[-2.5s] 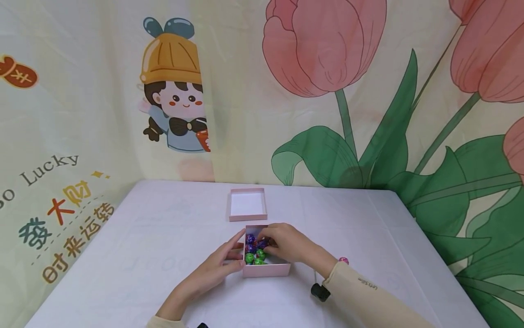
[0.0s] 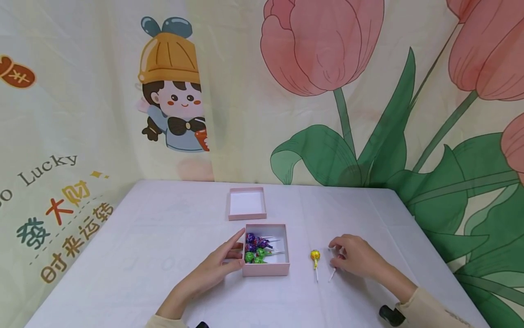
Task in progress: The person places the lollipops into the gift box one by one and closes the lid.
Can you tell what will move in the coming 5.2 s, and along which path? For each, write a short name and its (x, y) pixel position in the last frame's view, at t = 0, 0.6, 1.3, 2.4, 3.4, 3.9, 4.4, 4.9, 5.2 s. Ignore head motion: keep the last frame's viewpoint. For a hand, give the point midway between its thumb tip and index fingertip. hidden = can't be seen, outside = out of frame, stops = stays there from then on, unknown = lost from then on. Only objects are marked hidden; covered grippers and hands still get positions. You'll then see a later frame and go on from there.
pink lollipop: (340, 257) (341, 257) (333, 250) (265, 224) (262, 247) (261, 251) stops
right hand: (314, 254) (321, 257) (315, 250) (249, 226) (246, 248) (246, 251) stops

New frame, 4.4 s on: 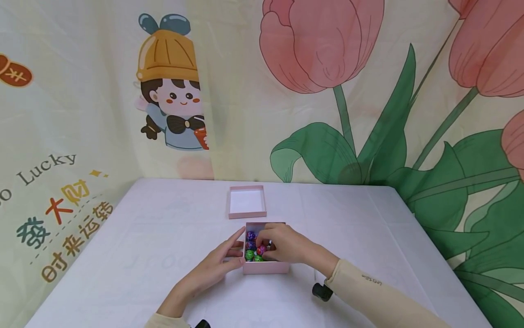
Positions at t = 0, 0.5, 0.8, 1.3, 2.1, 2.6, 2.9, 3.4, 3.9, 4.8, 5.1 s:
yellow lollipop: (315, 259) (315, 259) (315, 259) (315, 259) (315, 259) (315, 253) (316, 253) (315, 253) (313, 253) (289, 240) (281, 236)
right hand: (247, 250) (247, 252) (247, 253) (251, 244) (281, 241) (290, 250) (293, 253) (300, 252) (296, 252) (273, 239) (265, 237)

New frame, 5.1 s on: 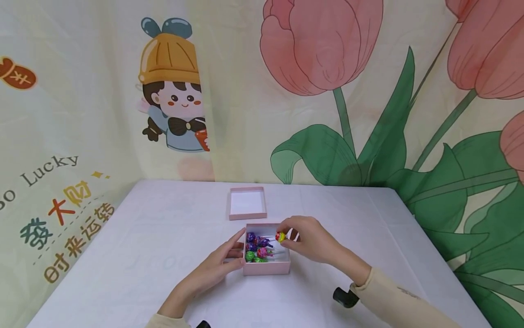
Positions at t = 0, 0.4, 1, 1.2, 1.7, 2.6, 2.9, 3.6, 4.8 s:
yellow lollipop: (282, 237) (266, 236) (263, 249) (263, 251) (263, 255) (264, 259) stops
left hand: (233, 241) (233, 241) (233, 241) (233, 241) (233, 241) (233, 241) (233, 241) (230, 232) (219, 200)
right hand: (265, 238) (252, 237) (249, 248) (249, 250) (249, 254) (250, 257) (251, 256) (263, 221) (258, 200)

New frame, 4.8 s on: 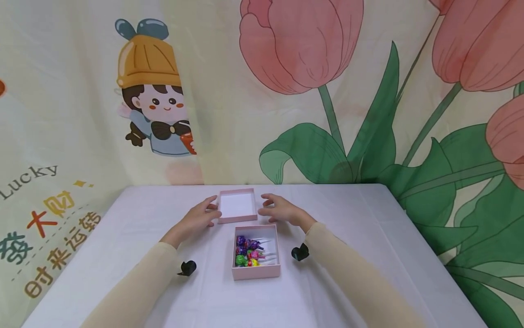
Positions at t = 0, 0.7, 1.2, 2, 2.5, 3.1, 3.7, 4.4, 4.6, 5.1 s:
pink gift box lid: (237, 205) (239, 205) (244, 203) (254, 198) (256, 203) (258, 211) (257, 212) (260, 215) stops
left hand: (207, 203) (210, 205) (216, 203) (222, 198) (223, 203) (224, 211) (223, 212) (225, 213) (225, 212) (224, 207)
right hand: (247, 202) (243, 204) (249, 202) (259, 198) (263, 205) (267, 211) (266, 212) (268, 206) stops

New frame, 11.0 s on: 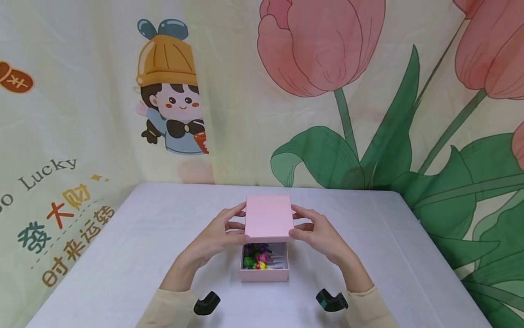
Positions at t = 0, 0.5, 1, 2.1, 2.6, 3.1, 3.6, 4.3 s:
pink gift box lid: (269, 218) (268, 223) (267, 233) (264, 242) (264, 245) stops
left hand: (236, 217) (236, 222) (235, 230) (230, 241) (230, 244) stops
right hand: (275, 217) (275, 222) (275, 232) (271, 242) (271, 244) (271, 247) stops

